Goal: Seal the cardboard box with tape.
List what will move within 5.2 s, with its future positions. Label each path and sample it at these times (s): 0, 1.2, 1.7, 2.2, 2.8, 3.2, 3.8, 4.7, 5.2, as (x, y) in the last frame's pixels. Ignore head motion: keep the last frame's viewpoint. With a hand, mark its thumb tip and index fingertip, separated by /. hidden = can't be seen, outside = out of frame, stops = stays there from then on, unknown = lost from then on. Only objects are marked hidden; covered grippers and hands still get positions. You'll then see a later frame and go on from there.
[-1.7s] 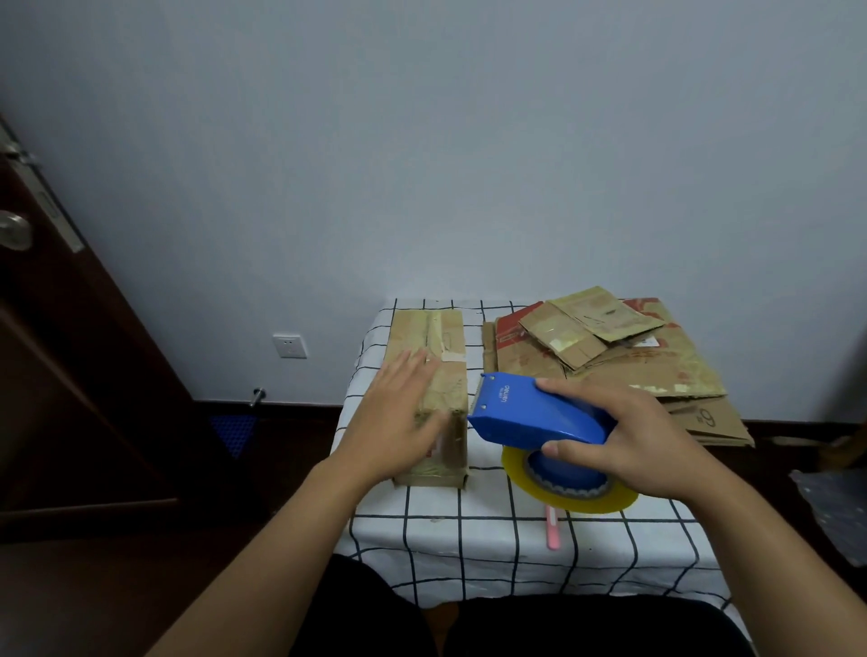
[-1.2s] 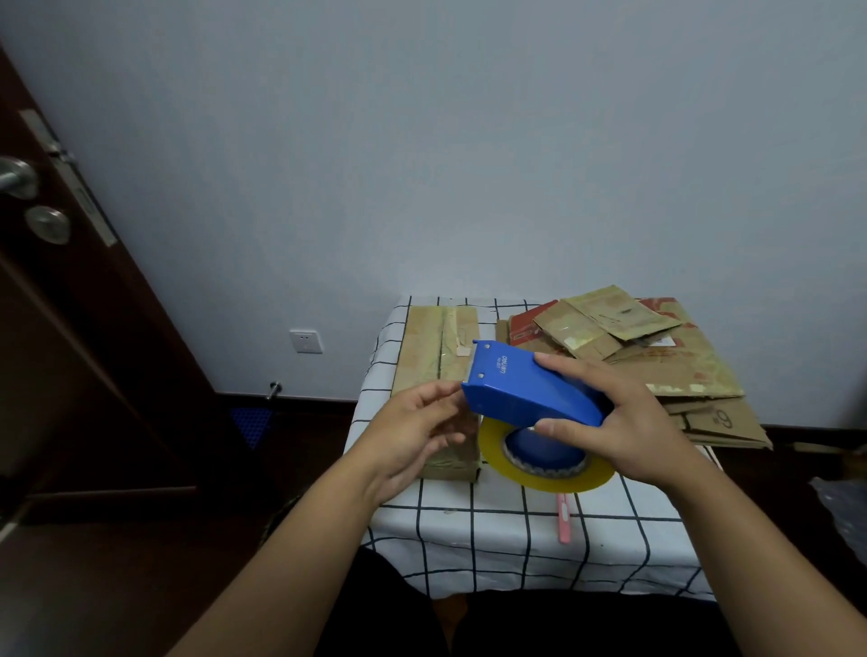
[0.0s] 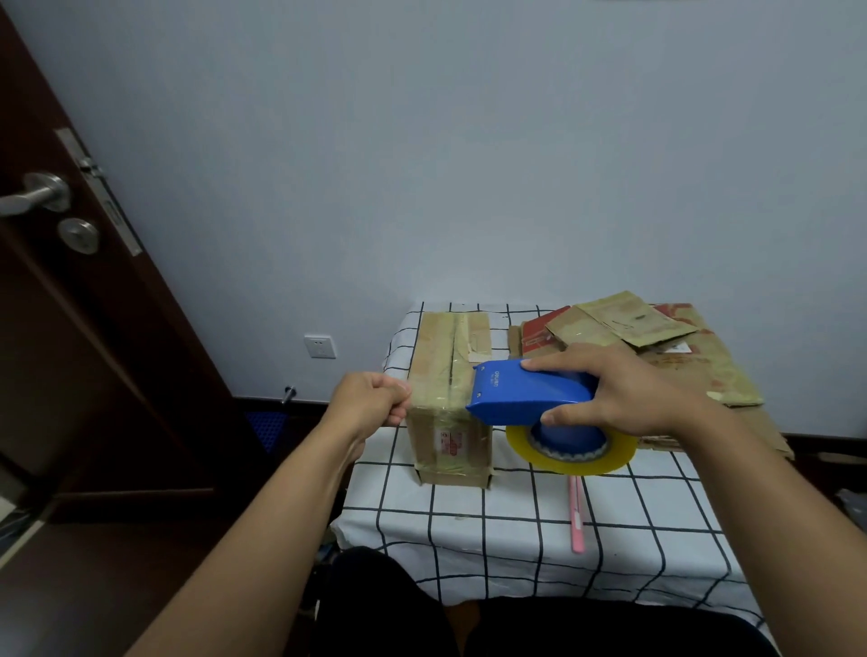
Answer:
blue tape dispenser with yellowish tape roll: (553, 412) (557, 415) (553, 421) (559, 422) (591, 433) (594, 446) (516, 324) (479, 329) (487, 328)
left hand: (405, 388)/(408, 396) (400, 396)/(400, 410) (478, 437)/(474, 387) (472, 430)/(472, 395) (481, 429)/(482, 403) (473, 434)/(481, 403) (459, 449)/(442, 395) (445, 435)/(430, 382) (433, 418)/(417, 383)
right hand: (547, 419)/(520, 363) (547, 418)/(521, 371) (548, 427)/(526, 374) (560, 430)/(545, 376) (580, 436)/(548, 390) (557, 444)/(531, 411) (514, 317)/(533, 269) (476, 324)/(491, 278) (485, 319)/(502, 278)

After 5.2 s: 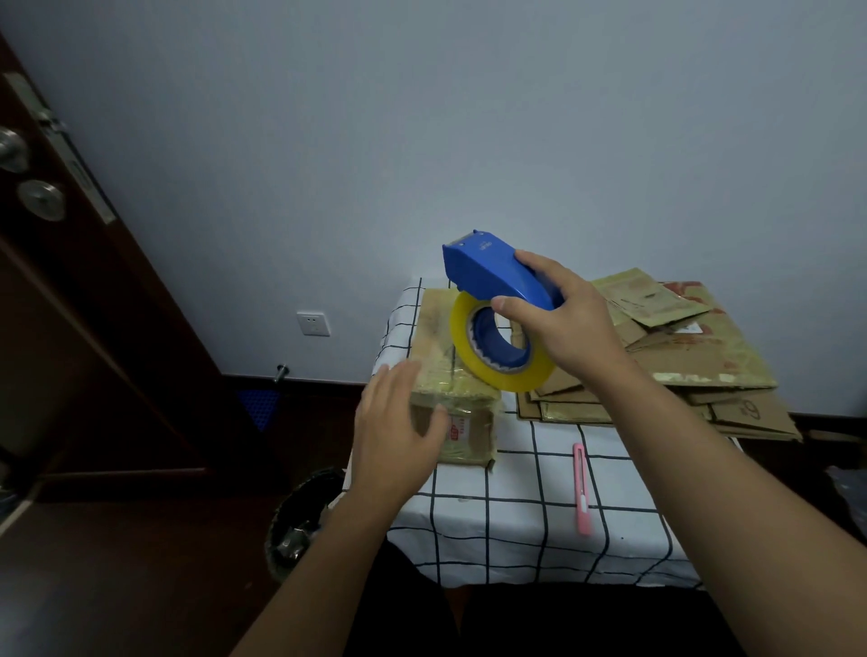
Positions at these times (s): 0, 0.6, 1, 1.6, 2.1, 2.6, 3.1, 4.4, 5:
blue tape dispenser with yellowish tape roll: (500, 306) (549, 303) (527, 293) (497, 299) (493, 302) (495, 300) (499, 302) (515, 300) (517, 301)
left hand: (440, 403)/(421, 365) (506, 395)/(479, 388) (490, 437)/(474, 388) (426, 402)/(414, 381) (426, 398)/(421, 374) (413, 420)/(407, 394) (410, 401)/(415, 402) (487, 402)/(444, 386) (501, 406)/(479, 393)
right hand: (498, 297)/(516, 251) (546, 297)/(580, 253) (524, 291)/(557, 246) (493, 296)/(522, 246) (490, 301)/(516, 250) (491, 300)/(519, 249) (496, 302)/(524, 251) (513, 297)/(543, 253) (515, 298)/(545, 254)

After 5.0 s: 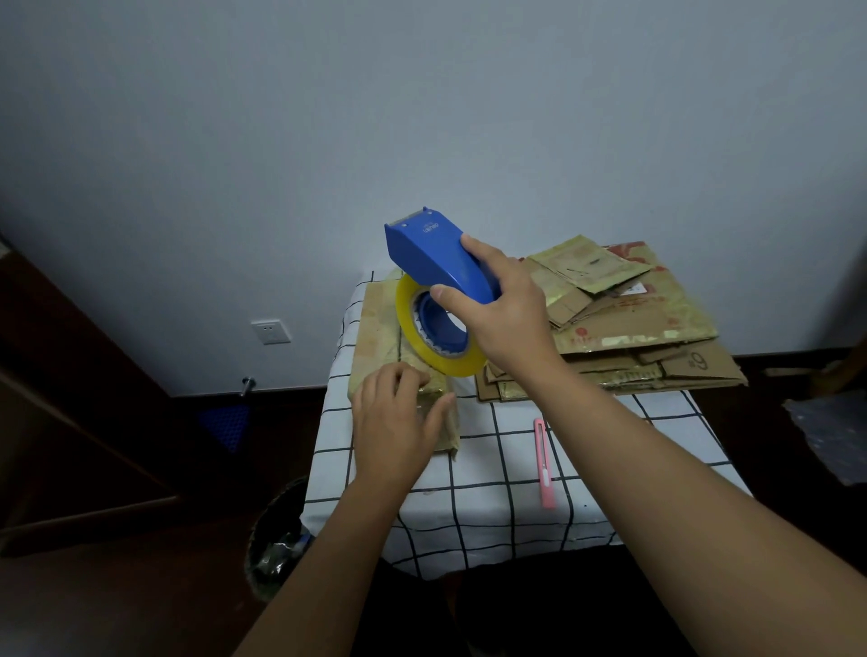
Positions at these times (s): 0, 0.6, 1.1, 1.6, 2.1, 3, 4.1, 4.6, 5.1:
blue tape dispenser with yellowish tape roll: (442, 287) (443, 287) (431, 289) (439, 288) (496, 243) (500, 303) (521, 412) (490, 447) (492, 449)
brown cardboard box: (402, 363) (402, 363) (402, 363) (395, 361) (391, 381) (358, 397) (388, 389) stops
left hand: (446, 395)/(422, 385) (430, 398)/(422, 386) (438, 392)/(415, 393) (439, 394)/(415, 390) (343, 385)/(343, 365) (467, 380)/(426, 365) (379, 374)/(384, 362) (421, 416)/(430, 417) (425, 441)/(428, 424)
right hand: (437, 285)/(465, 234) (438, 285)/(466, 236) (426, 290)/(453, 239) (434, 284)/(462, 235) (498, 239)/(540, 187) (492, 302)/(527, 249) (541, 420)/(541, 344) (522, 464)/(513, 378) (518, 462)/(509, 378)

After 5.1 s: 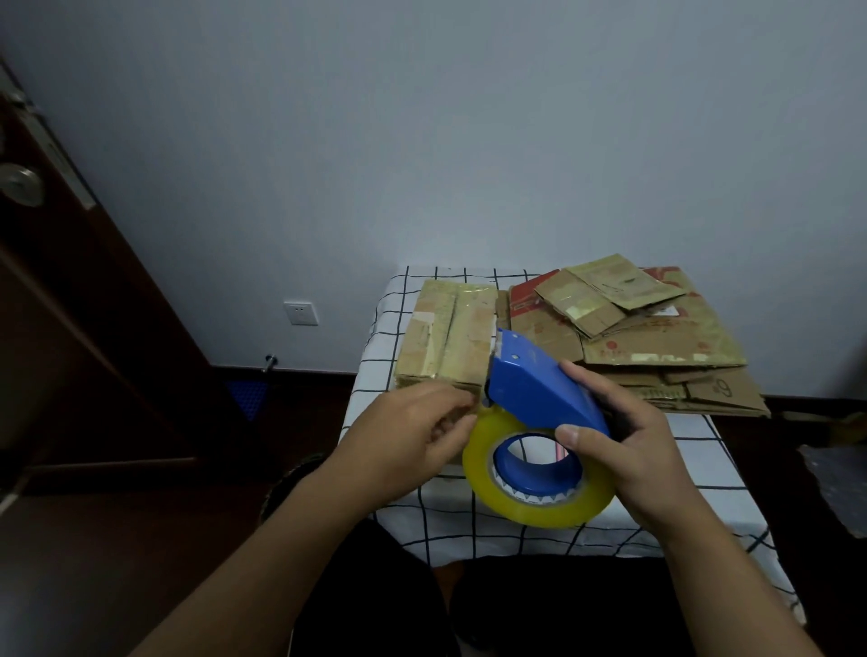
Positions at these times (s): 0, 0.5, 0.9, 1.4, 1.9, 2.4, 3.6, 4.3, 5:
blue tape dispenser with yellowish tape roll: (540, 427) (532, 423) (531, 416) (528, 421) (524, 419) (546, 391) (551, 393) (543, 387) (541, 392)
left hand: (474, 416)/(474, 404) (420, 405)/(441, 388) (416, 385)/(443, 433) (447, 396)/(462, 402) (413, 381)/(420, 383) (395, 355)/(393, 360) (404, 348)/(399, 357) (397, 358)/(394, 368) (401, 368)/(400, 379)
right hand: (565, 441)/(562, 365) (549, 436)/(545, 360) (551, 428)/(544, 354) (543, 433)/(540, 359) (532, 440)/(515, 367) (537, 402)/(518, 339) (531, 409)/(502, 338) (520, 390)/(483, 337) (524, 398)/(490, 345)

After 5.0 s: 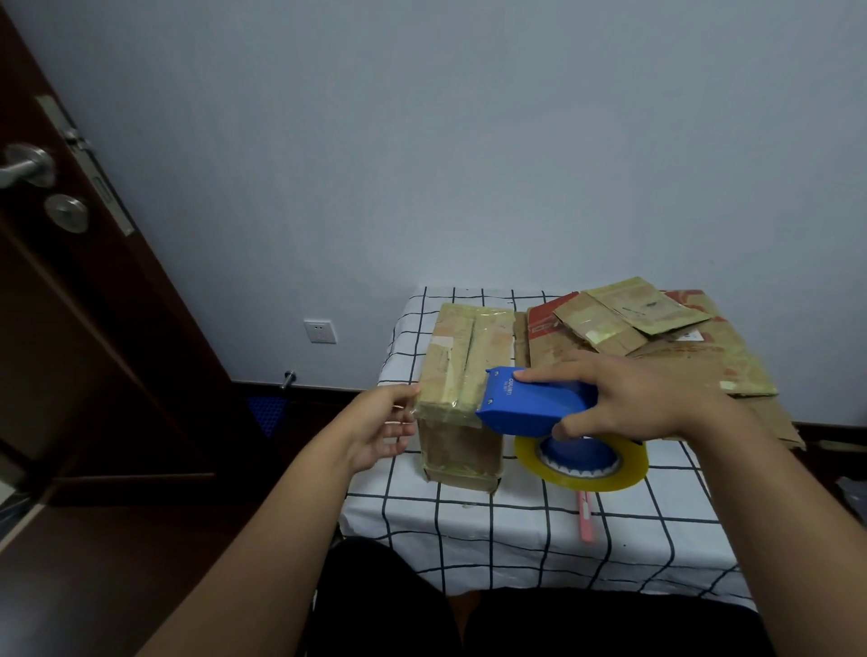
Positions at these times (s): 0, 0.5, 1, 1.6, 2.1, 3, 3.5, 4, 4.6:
blue tape dispenser with yellowish tape roll: (562, 423) (560, 423) (564, 423) (570, 431) (626, 430) (599, 493) (576, 343) (520, 311) (508, 311)
left hand: (420, 393)/(419, 403) (429, 411)/(426, 376) (472, 421)/(475, 368) (471, 433)/(475, 388) (478, 442)/(471, 390) (493, 438)/(502, 384) (521, 410)/(490, 406) (506, 434)/(480, 409) (497, 430)/(483, 400)
right hand: (545, 428)/(511, 373) (547, 428)/(511, 372) (551, 433)/(512, 371) (565, 439)/(532, 376) (619, 440)/(578, 379) (567, 483)/(531, 443) (576, 340)/(593, 268) (520, 305)/(544, 249) (506, 303)/(525, 246)

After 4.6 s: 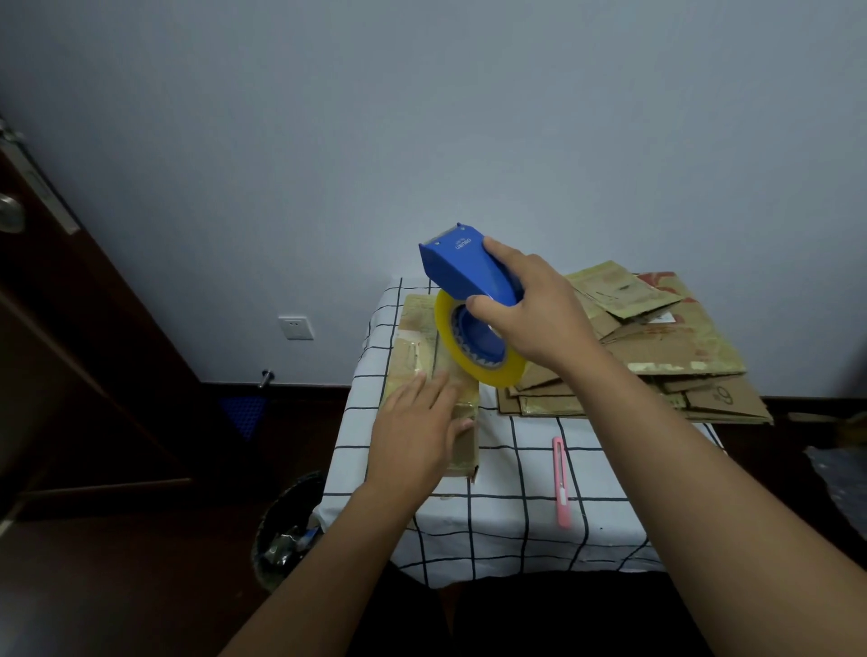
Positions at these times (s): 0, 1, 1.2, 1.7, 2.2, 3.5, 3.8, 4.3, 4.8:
blue tape dispenser with yellowish tape roll: (474, 301) (464, 301) (461, 302) (457, 304) (450, 306) stops
left hand: (470, 422)/(456, 392) (471, 407)/(454, 393) (470, 412)/(453, 394) (448, 406)/(433, 377) (436, 411)/(421, 386) (397, 411)/(400, 388) (385, 413)/(379, 385) (378, 416)/(380, 415) (391, 412)/(387, 396)
right hand: (472, 293)/(490, 232) (461, 297)/(476, 233) (457, 298)/(471, 233) (452, 301)/(463, 236) (443, 303)/(452, 237) stops

